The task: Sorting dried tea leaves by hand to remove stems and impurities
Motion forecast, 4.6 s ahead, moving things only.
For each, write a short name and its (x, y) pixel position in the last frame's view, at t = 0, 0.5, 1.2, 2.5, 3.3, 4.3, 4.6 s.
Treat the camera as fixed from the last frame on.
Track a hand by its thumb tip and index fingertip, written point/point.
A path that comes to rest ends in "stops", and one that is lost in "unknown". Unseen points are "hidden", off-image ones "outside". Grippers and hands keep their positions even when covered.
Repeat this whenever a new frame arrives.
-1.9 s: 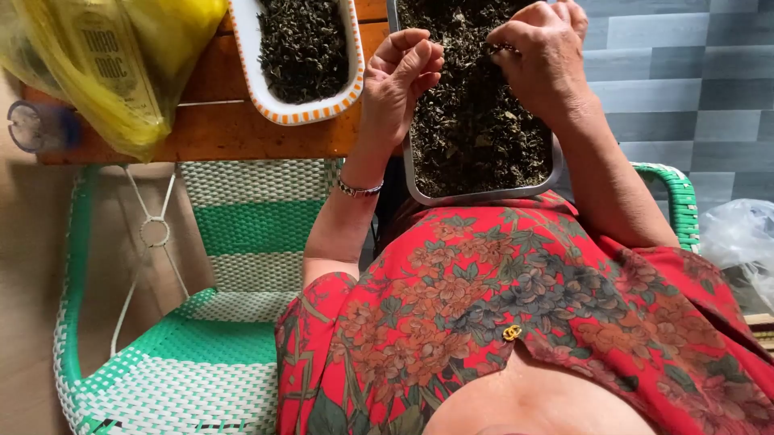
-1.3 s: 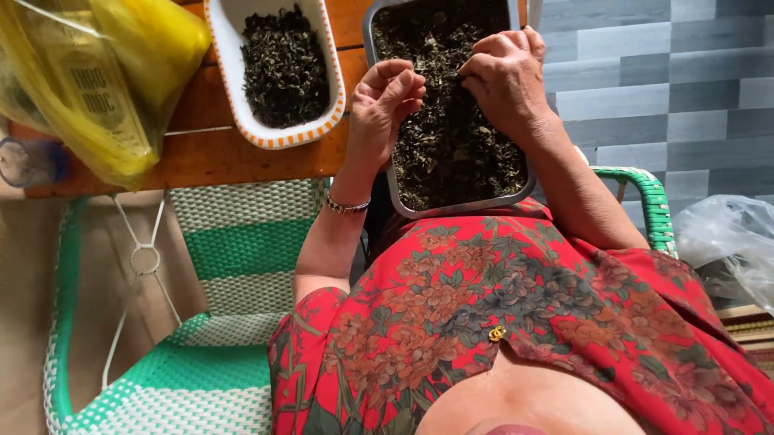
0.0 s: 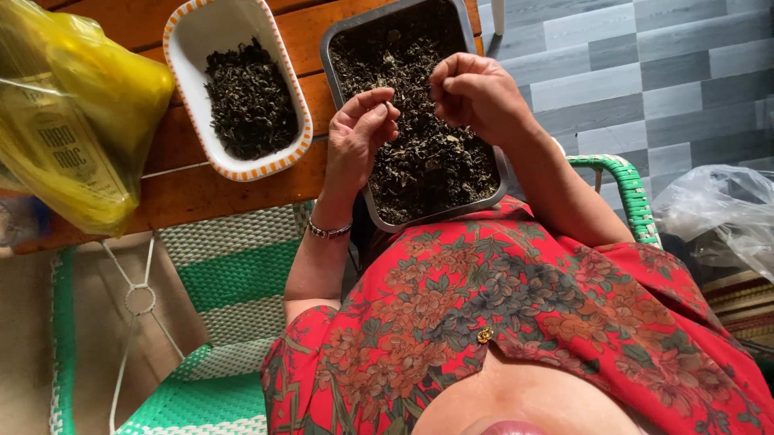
pinch of dried tea leaves: (389, 104) (387, 114) (399, 115) (400, 135) (399, 126) (360, 102) (383, 115)
left hand: (384, 107)/(391, 92) (379, 117)/(385, 101) (397, 117)/(401, 107) (402, 136)/(393, 135) (404, 125)/(393, 134) (352, 107)/(362, 94) (383, 117)/(385, 112)
right hand: (444, 88)/(438, 81) (434, 100)/(436, 97) (436, 99)/(442, 99) (457, 74)/(450, 93) (426, 92)/(421, 86) (438, 98)/(432, 97) (416, 126)/(422, 106)

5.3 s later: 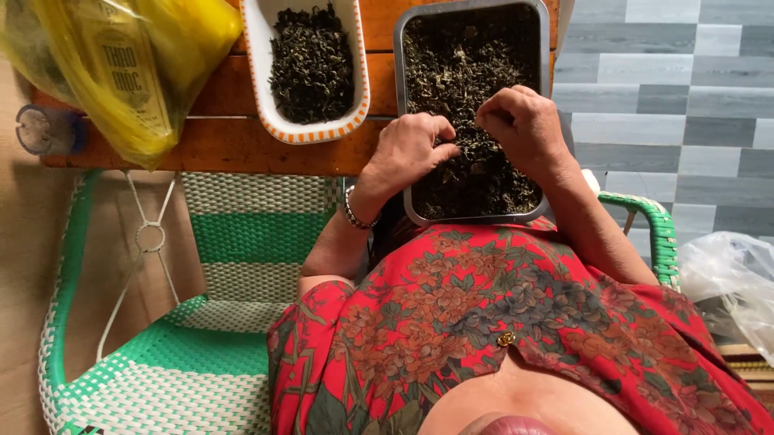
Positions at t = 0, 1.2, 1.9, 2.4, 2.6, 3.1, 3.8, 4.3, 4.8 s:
left hand: (453, 147)/(453, 136) (454, 155)/(449, 147) (467, 151)/(462, 147) (468, 152)/(464, 147) (470, 152)/(467, 148) (467, 152)/(463, 150) (442, 122)/(438, 123) (432, 120)/(418, 94) (437, 86)/(432, 81)
right hand: (480, 118)/(482, 110) (486, 132)/(488, 121) (496, 111)/(494, 109) (480, 135)/(480, 125) (478, 139)/(481, 128) (477, 144)/(484, 137) (523, 87)/(524, 84) (467, 75)/(475, 64) (487, 67)/(490, 69)

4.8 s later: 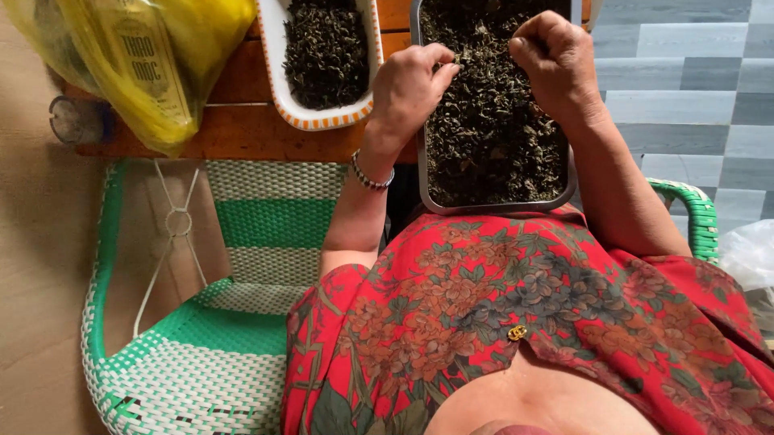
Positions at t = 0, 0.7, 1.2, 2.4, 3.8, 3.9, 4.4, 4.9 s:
left hand: (457, 68)/(452, 62) (502, 86)/(496, 71) (483, 68)/(476, 68) (493, 70)/(492, 71) (476, 85)/(476, 82) (475, 91)/(474, 88) (503, 137)/(505, 119) (491, 129)/(488, 120)
right hand: (514, 45)/(517, 47) (560, 59)/(563, 61) (553, 68)/(553, 71) (533, 81)/(535, 75) (562, 88)/(563, 70) (563, 88)/(563, 72) (543, 101)/(541, 96) (524, 110)/(528, 103)

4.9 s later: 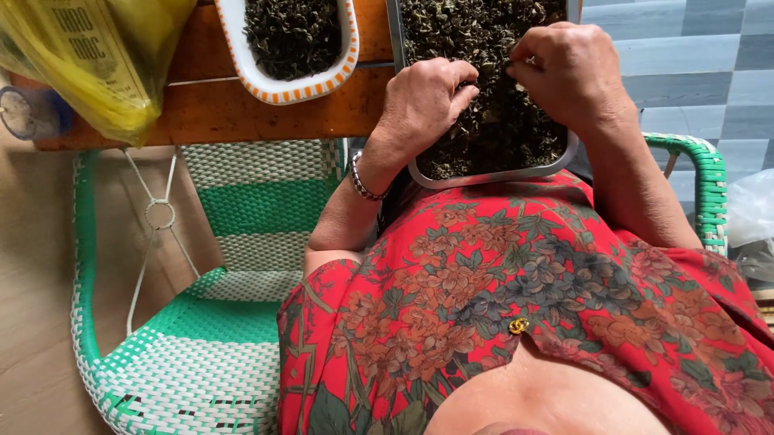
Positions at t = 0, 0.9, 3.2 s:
left hand: (476, 90)/(472, 81) (510, 62)/(496, 65) outside/(320, 42)
right hand: (513, 66)/(516, 58) (581, 23)/(548, 36) (489, 44)/(487, 49)

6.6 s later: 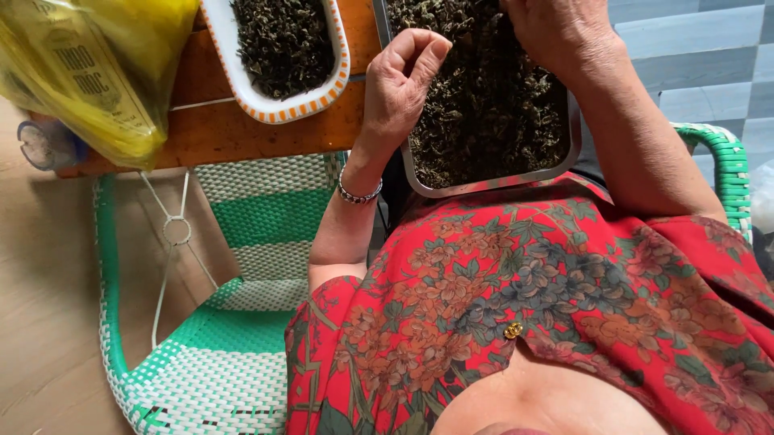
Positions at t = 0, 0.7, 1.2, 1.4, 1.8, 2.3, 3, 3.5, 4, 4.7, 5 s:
left hand: (443, 46)/(446, 52) (436, 42)/(445, 52) (440, 48)/(443, 40) (435, 55)/(443, 35) (442, 52)/(451, 35) (417, 31)/(431, 16) (474, 16)/(468, 0) (472, 24)/(465, 24) (462, 13)/(451, 20) (458, 12)/(458, 1) (467, 16)/(464, 14)

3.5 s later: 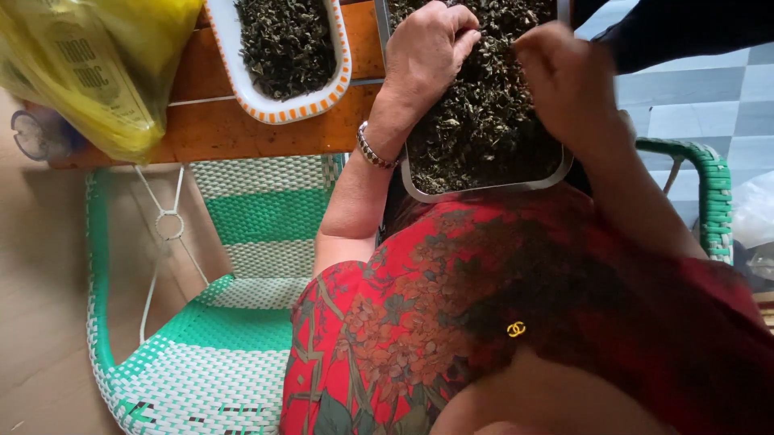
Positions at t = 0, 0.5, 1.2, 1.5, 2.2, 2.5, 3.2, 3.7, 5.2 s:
left hand: (479, 33)/(472, 33) (470, 22)/(460, 28) (466, 21)/(467, 10) (474, 25)/(471, 23) (488, 26)/(478, 34) (470, 31)/(475, 22) (401, 43)/(409, 38) (403, 54)/(413, 46) (422, 47)/(429, 43)
right hand: (522, 47)/(515, 47) (549, 37)/(574, 36) (551, 47)/(575, 43) (542, 53)/(564, 51) (541, 60)/(558, 64) (537, 59)/(563, 60) (503, 30)/(496, 23) (520, 25)/(514, 27) (519, 35)/(501, 29)

